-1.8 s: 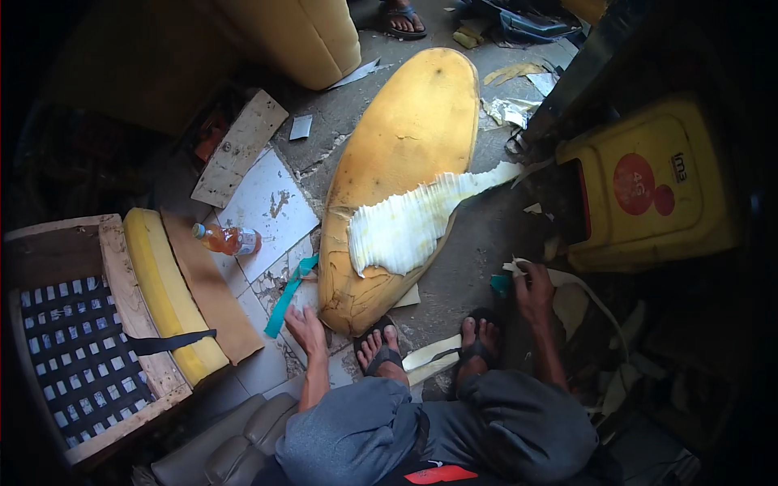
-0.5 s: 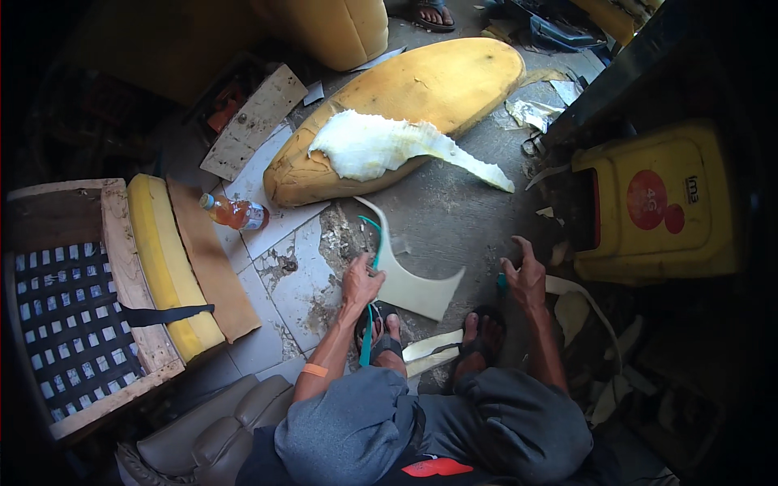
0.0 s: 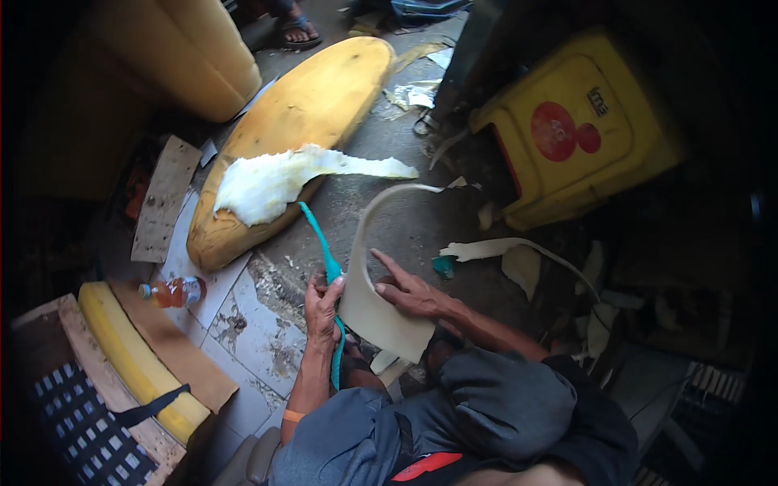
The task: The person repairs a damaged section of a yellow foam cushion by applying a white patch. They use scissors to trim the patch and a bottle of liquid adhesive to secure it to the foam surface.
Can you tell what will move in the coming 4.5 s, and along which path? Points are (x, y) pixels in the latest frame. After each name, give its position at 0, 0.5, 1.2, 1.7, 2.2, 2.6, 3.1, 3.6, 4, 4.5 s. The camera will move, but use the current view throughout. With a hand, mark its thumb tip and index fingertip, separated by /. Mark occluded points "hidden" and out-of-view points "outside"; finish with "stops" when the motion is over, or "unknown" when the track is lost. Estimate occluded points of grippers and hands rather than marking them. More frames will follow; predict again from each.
yellow foam seat cushion: (292, 143) (292, 143) (282, 150) (271, 178) (297, 231) (291, 237) (301, 248) (291, 224) stops
white foam patch: (270, 183) (270, 183) (270, 183) (276, 174) (299, 227) (294, 207) (213, 258) (249, 288) (256, 284) (257, 288)
long teal strip: (332, 277) (399, 310) stops
curved cream foam offcut: (377, 306) (526, 289) (522, 293) (522, 293) (522, 293) hidden hidden hidden hidden hidden
left hand: (340, 277)/(335, 267) (339, 287)/(343, 286) (203, 279)/(223, 263) (198, 295)/(214, 269) (199, 353)/(218, 313) (208, 353)/(223, 314) (208, 353)/(220, 317) (208, 355)/(218, 319) (225, 341)/(226, 330) (224, 344)/(225, 334)
right hand: (378, 290)/(377, 252) (527, 289)/(539, 270) (386, 190)/(361, 161) (347, 151)/(309, 133) (365, 236)/(321, 204) (337, 176)/(323, 166) (225, 274)/(233, 254) (274, 295)/(281, 285) (279, 289)/(288, 280) (285, 289)/(296, 266)

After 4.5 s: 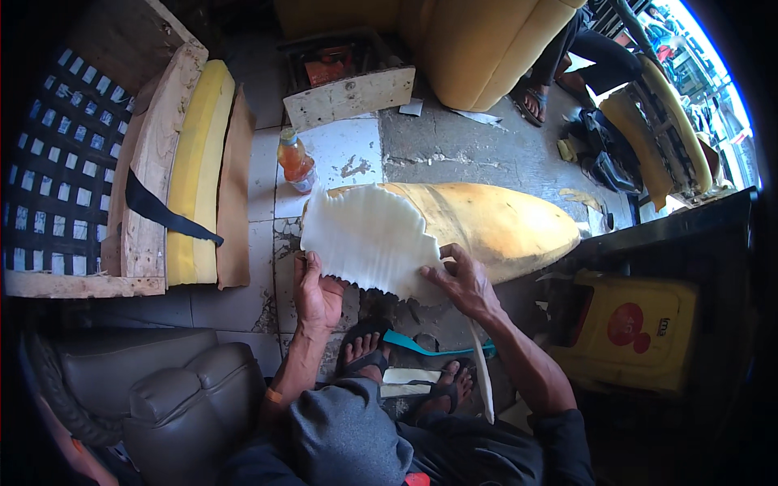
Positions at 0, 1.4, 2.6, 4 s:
white foam patch: (368, 239) (369, 236) (360, 237) (353, 250)
right hand: (424, 269)/(436, 260) (447, 281)/(460, 267) (387, 295)/(387, 240) (345, 233)/(355, 198)

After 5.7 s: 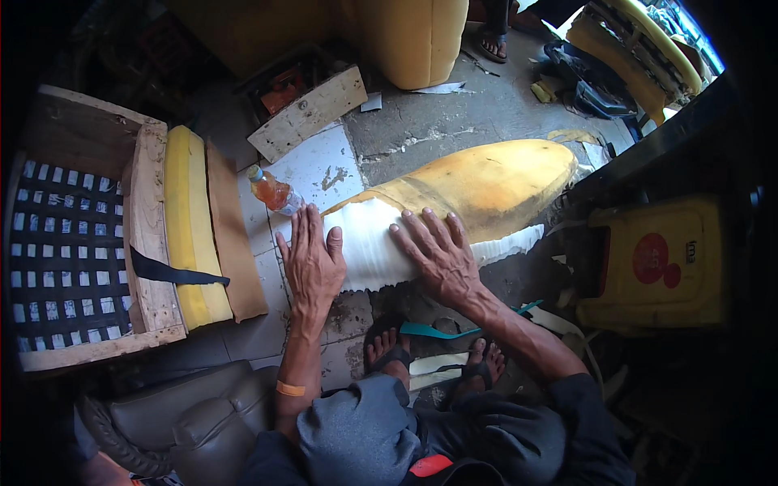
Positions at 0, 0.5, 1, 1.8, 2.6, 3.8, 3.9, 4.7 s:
yellow foam seat cushion: (444, 200) (447, 191) (461, 169) (485, 177) (505, 137) (484, 149) (481, 145) (478, 157)
white foam patch: (368, 245) (383, 241) (382, 218) (423, 232) (438, 162) (424, 194) (417, 190) (410, 214)
orange-handled scissors: hidden hidden hidden hidden (543, 428) (539, 300) (542, 255) (509, 234)
left hand: (337, 229)/(314, 205) (397, 276)/(389, 215) (353, 226)/(370, 193) (369, 261)/(418, 225) (373, 207)/(430, 182) (396, 217)/(431, 167) (395, 213)/(425, 161) (415, 223)/(415, 170)
right hand: (419, 260)/(395, 228) (416, 255)/(396, 218) (405, 221)/(393, 181) (524, 227)/(547, 217) (506, 332)/(508, 318) (508, 315)/(525, 300) (498, 277)/(519, 254) (481, 257)/(509, 227)

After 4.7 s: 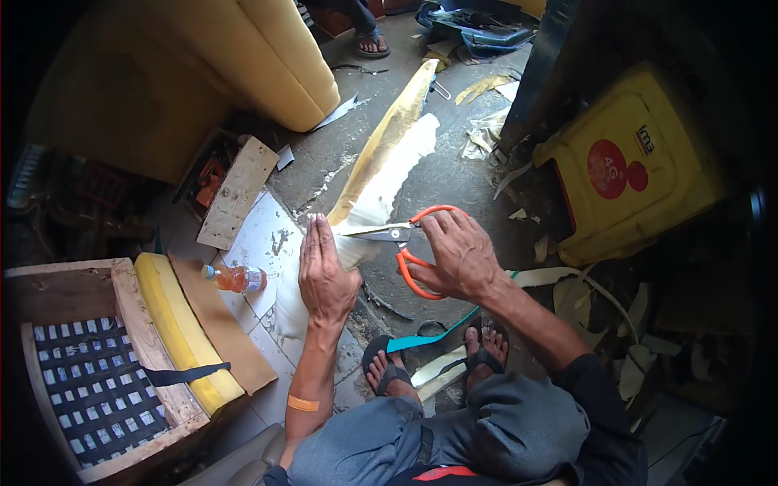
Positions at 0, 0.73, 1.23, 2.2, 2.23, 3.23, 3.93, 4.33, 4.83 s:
yellow foam seat cushion: (371, 170) (371, 185) (382, 196) (394, 206) (390, 206) (375, 199) (445, 181) (444, 176) (429, 176)
white foam patch: (340, 249) (321, 258) (306, 276) (345, 289) (345, 289) (345, 289) (441, 250) (463, 256) (458, 256)
orange-handled scissors: (404, 239) (505, 273) (504, 274) (511, 277) (509, 275) (518, 286) stops
left hand: (345, 257)/(317, 215) (338, 255)/(360, 214) (375, 285)/(399, 269) (309, 319)/(331, 304) (306, 318)/(326, 302) (289, 310)/(314, 284) (406, 289)/(384, 262) (428, 283)/(421, 265) (481, 137)/(462, 149)
right hand: (410, 263)/(425, 222) (506, 281)/(517, 274) (504, 286)/(516, 277) (512, 284)/(526, 274) (511, 285)/(524, 274) (418, 258)/(415, 249) (503, 192)/(472, 205) (462, 188)/(463, 204) (493, 177)/(465, 198)

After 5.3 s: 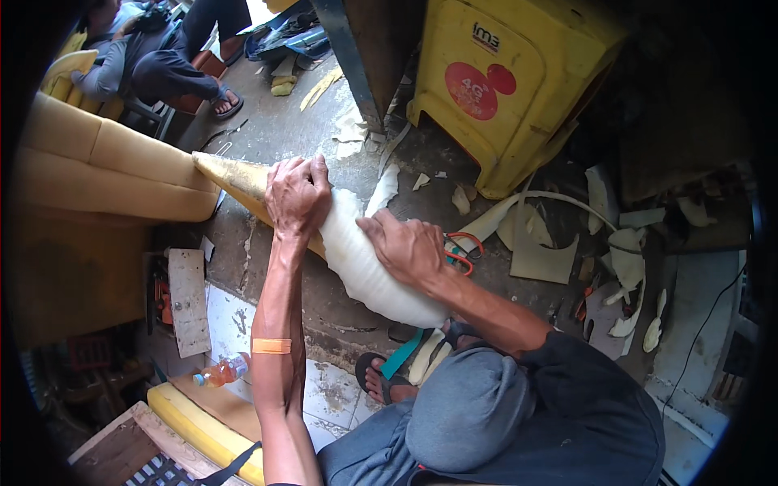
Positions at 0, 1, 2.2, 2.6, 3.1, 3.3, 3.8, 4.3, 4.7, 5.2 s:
yellow foam seat cushion: (304, 219) (317, 227) (323, 232) (324, 232) (322, 237) (323, 237) (322, 239) (316, 231) stops
white foam patch: (365, 265) (395, 259) stops
orange-handled scissors: (459, 249) (445, 248) (465, 310) (464, 306) (443, 290) (437, 285) (407, 260) (392, 254) (377, 247) (377, 247)
left hand: (322, 159)/(317, 175) (315, 158)/(310, 175) (320, 155)/(314, 172) (319, 157)/(312, 175) (316, 160)/(311, 179) (318, 162)/(314, 179) (304, 163)/(315, 166) (291, 168)/(301, 155) (289, 171)/(292, 154) (285, 179)/(286, 161)
right hand: (363, 223)/(382, 232) (454, 260)/(460, 241) (466, 337)/(468, 304) (465, 331)/(466, 300) (441, 318)/(448, 279) (436, 315)/(443, 276) (401, 296)/(421, 256) (387, 288)/(413, 253) (370, 279)/(401, 244) (366, 278)/(396, 246)

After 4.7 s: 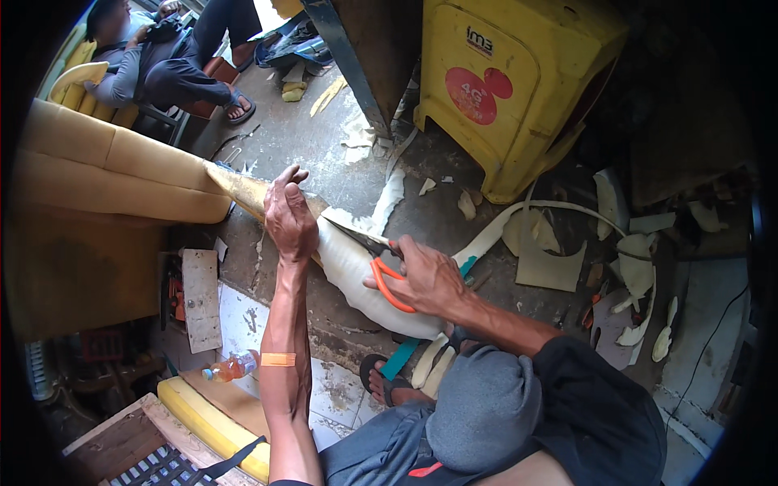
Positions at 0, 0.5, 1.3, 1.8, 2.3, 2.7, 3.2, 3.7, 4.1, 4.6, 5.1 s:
yellow foam seat cushion: (319, 237) (318, 235) (308, 232) (320, 228) (322, 222) (329, 215) (332, 200) (327, 204) (363, 227) (349, 269) (336, 244)
white foam patch: (359, 277) (359, 277) (383, 300) (381, 287) (396, 287) (405, 266) (392, 218) (395, 225) (465, 233) (471, 210) (386, 164)
orange-handled scissors: (377, 253) (377, 253) (494, 251) (511, 280) stops
left hand: (290, 181)/(295, 164) (287, 188)/(289, 170) (384, 218)/(365, 226) (398, 193)/(371, 221) (415, 211)/(391, 235) (424, 192)/(401, 211) (329, 265)/(317, 251) (366, 305)/(363, 300) (299, 275)/(324, 260) (281, 306)/(288, 285) (323, 302)/(328, 293)
right hand: (369, 284)/(401, 250) (364, 283)/(396, 252) (487, 261)/(503, 246) (393, 268)/(401, 264) (414, 260)/(408, 279) (447, 232)/(439, 260) (428, 189)/(411, 219) (412, 216)/(424, 219) (462, 225)/(441, 242) (476, 189)/(458, 213) (540, 219)/(545, 211)

